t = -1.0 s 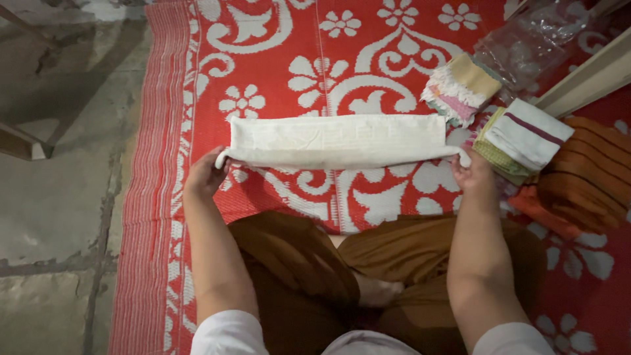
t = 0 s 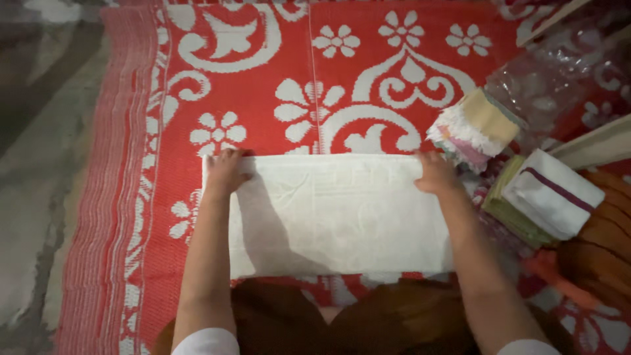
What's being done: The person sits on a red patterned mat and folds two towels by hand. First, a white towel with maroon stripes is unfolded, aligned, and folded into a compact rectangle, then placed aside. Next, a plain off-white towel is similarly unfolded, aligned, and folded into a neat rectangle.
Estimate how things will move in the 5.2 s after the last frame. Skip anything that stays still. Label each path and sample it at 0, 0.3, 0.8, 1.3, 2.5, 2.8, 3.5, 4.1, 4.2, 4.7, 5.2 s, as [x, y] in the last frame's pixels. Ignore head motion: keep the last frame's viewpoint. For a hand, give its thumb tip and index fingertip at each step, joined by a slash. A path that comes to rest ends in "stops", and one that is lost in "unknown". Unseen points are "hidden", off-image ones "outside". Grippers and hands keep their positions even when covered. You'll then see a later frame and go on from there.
left hand: [248, 178]/[242, 153] [225, 160]/[230, 154] [220, 204]/[221, 201] [218, 226]/[219, 221] [296, 237]/[302, 229] [297, 236]/[301, 233] [289, 235]/[275, 199] [229, 226]/[200, 218] [227, 220]/[207, 217] [285, 215]/[275, 187] [289, 228]/[276, 204]
right hand: [419, 181]/[419, 154] [425, 168]/[429, 153] [433, 214]/[434, 205] [448, 221]/[450, 219] [332, 246]/[329, 243] [333, 244]/[328, 241] [358, 214]/[373, 191] [428, 197]/[446, 203] [435, 199]/[451, 203] [381, 196]/[360, 192] [341, 211]/[342, 201]

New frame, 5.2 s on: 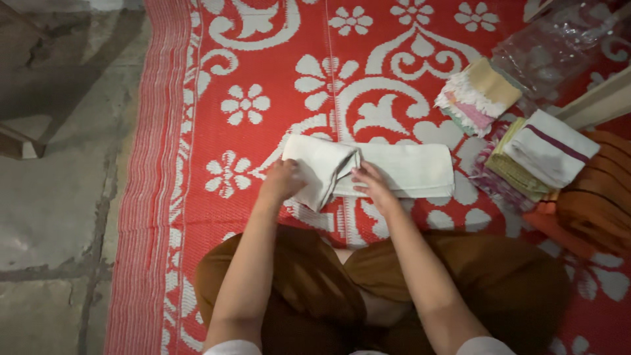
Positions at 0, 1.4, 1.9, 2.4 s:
plain off-white towel: [355, 170] [334, 172] stops
left hand: [306, 182]/[294, 162] [246, 177]/[221, 179] [230, 174]/[208, 172] [220, 177]/[201, 175]
right hand: [355, 170]/[356, 163] [420, 171]/[451, 163] [423, 169]/[444, 170] [434, 168]/[456, 171]

